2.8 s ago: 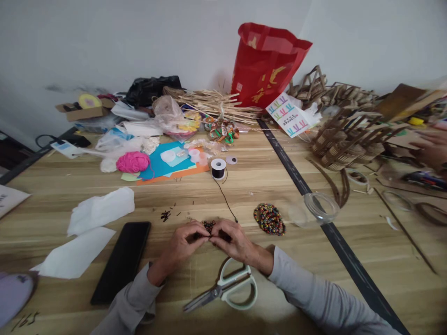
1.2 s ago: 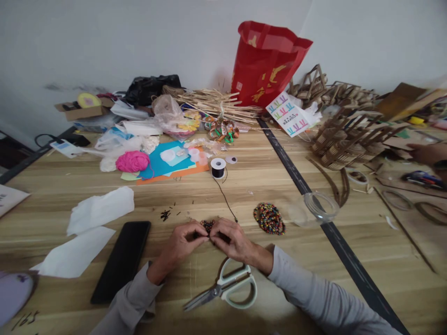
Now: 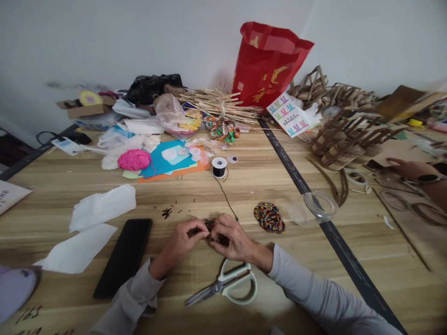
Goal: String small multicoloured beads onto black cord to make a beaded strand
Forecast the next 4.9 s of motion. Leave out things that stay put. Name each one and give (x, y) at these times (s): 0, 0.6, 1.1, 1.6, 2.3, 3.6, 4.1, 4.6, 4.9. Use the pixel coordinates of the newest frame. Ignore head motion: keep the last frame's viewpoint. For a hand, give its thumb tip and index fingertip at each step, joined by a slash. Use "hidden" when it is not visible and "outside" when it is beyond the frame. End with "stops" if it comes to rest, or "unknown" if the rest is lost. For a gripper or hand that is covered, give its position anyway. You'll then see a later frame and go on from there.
left hand: (207, 232)/(207, 237) (206, 234)/(205, 239) (206, 233)/(205, 239) (207, 233)/(206, 238) (207, 232)/(207, 237) (203, 228)/(202, 235) (200, 230)/(202, 235) stops
right hand: (211, 241)/(214, 242) (220, 216)/(222, 218) (207, 242)/(208, 231) (207, 237)/(208, 237) (209, 235)/(209, 236) (210, 231)/(212, 235) (212, 227)/(214, 232) stops

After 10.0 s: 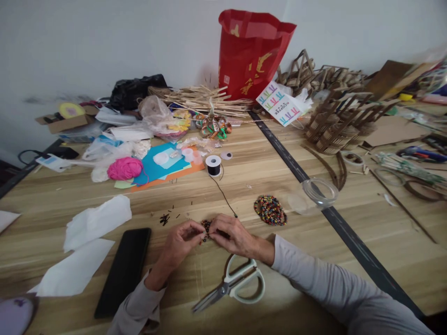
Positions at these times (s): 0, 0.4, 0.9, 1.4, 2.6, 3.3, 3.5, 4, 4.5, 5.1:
left hand: (205, 236)/(203, 234) (205, 235)/(203, 233) (204, 235)/(203, 233) (206, 237)/(204, 234) (201, 240)/(199, 241) (201, 245)/(202, 245) (202, 241)/(201, 242) (207, 238)/(205, 235) stops

